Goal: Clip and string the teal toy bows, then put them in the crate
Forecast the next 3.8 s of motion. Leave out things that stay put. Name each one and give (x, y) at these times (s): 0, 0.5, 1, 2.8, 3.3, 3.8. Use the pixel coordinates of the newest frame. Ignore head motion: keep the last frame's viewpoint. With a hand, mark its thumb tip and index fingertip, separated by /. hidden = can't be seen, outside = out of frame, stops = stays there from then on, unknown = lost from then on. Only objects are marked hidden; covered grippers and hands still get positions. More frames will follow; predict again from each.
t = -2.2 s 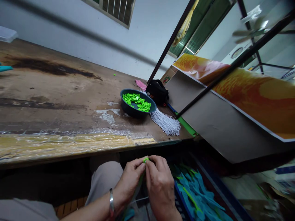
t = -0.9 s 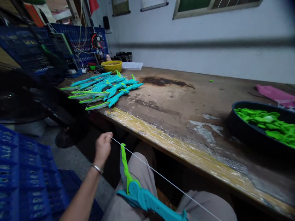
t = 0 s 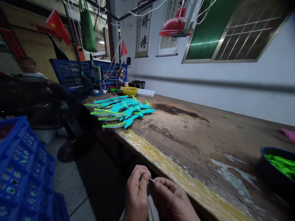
teal and green toy bow: outside (148, 209) outside (124, 213) (123, 210) (129, 195)
white bowstring: (152, 180) (152, 173) (149, 186) (128, 217) (127, 212) (127, 200)
left hand: (147, 171)/(150, 181) (146, 174)/(145, 172) (136, 179)/(140, 186) unknown
right hand: (155, 180)/(155, 188) (157, 174)/(155, 181) (153, 179)/(150, 186) (136, 211)/outside (136, 208)/(129, 212) (138, 199)/(132, 204)

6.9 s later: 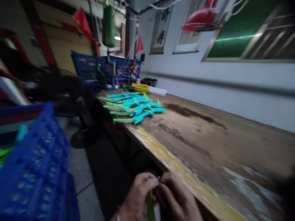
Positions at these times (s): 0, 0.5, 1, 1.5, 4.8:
teal and green toy bow: (151, 206) (156, 211) (154, 213) (154, 214) hidden
white bowstring: (160, 196) (167, 203) (168, 214) (158, 200) hidden
left hand: (159, 179)/(156, 184) (164, 183)/(161, 187) (161, 183)/(158, 189) (160, 182)/(157, 188) unknown
right hand: (164, 184)/(163, 191) (167, 184)/(165, 191) (164, 184)/(163, 187) (165, 186)/(160, 190) outside

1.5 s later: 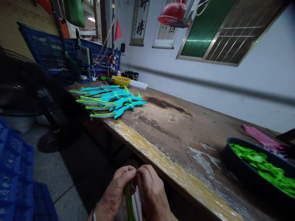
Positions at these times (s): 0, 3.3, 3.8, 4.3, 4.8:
teal and green toy bow: hidden hidden hidden (170, 116) (191, 131)
right hand: (140, 174)/(135, 179) (212, 212)/(213, 213) (250, 162)/(252, 161) (251, 156)/(259, 164) (272, 136)/(255, 137)

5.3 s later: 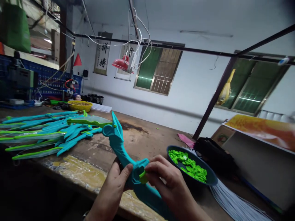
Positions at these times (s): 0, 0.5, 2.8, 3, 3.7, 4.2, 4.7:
teal and green toy bow: (136, 173) (143, 179) (110, 175) (116, 190) (137, 217) outside outside
small green plastic clip: (143, 177) (146, 184) hidden hidden hidden hidden hidden
small green plastic clip: hidden hidden hidden (174, 153) outside outside outside
left hand: (134, 161)/(134, 157) (141, 175)/(141, 162) (101, 170)/(113, 159) (114, 179)/(118, 173) (133, 210)/(138, 186) outside/(146, 201) outside/(142, 202)
right hand: (146, 172)/(144, 176) (150, 177)/(146, 179) (180, 155)/(184, 159) (169, 152)/(171, 154) (143, 219)/outside outside outside

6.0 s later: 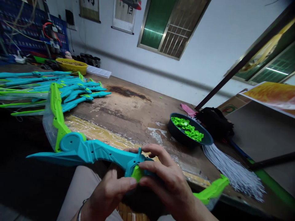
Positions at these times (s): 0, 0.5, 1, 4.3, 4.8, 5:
teal and green toy bow: (136, 166) (138, 169) (140, 170) (148, 206) (135, 207) (186, 201)
white bowstring: hidden hidden hidden (198, 217) outside outside
left hand: (131, 176)/(147, 170) (141, 182)/(148, 164) (141, 178)/(141, 152) unknown
right hand: (142, 174)/(139, 171) (145, 175)/(141, 174) (144, 174)/(147, 160) (206, 179)/(196, 176) (197, 198)/(197, 206) (205, 206)/(203, 213)

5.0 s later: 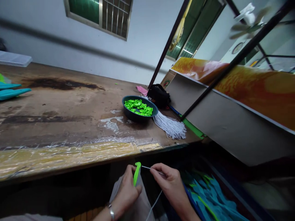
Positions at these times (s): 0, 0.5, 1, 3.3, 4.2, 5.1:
teal and green toy bow: (137, 175) (147, 176) (147, 176) outside hidden outside
white bowstring: (155, 202) (155, 176) (155, 176) outside hidden hidden
left hand: (141, 187)/(139, 171) (152, 176)/(153, 176) (155, 178)/(155, 176) outside unknown
right hand: (151, 169)/(150, 174) (154, 175)/(153, 180) (154, 175)/(152, 179) outside unknown

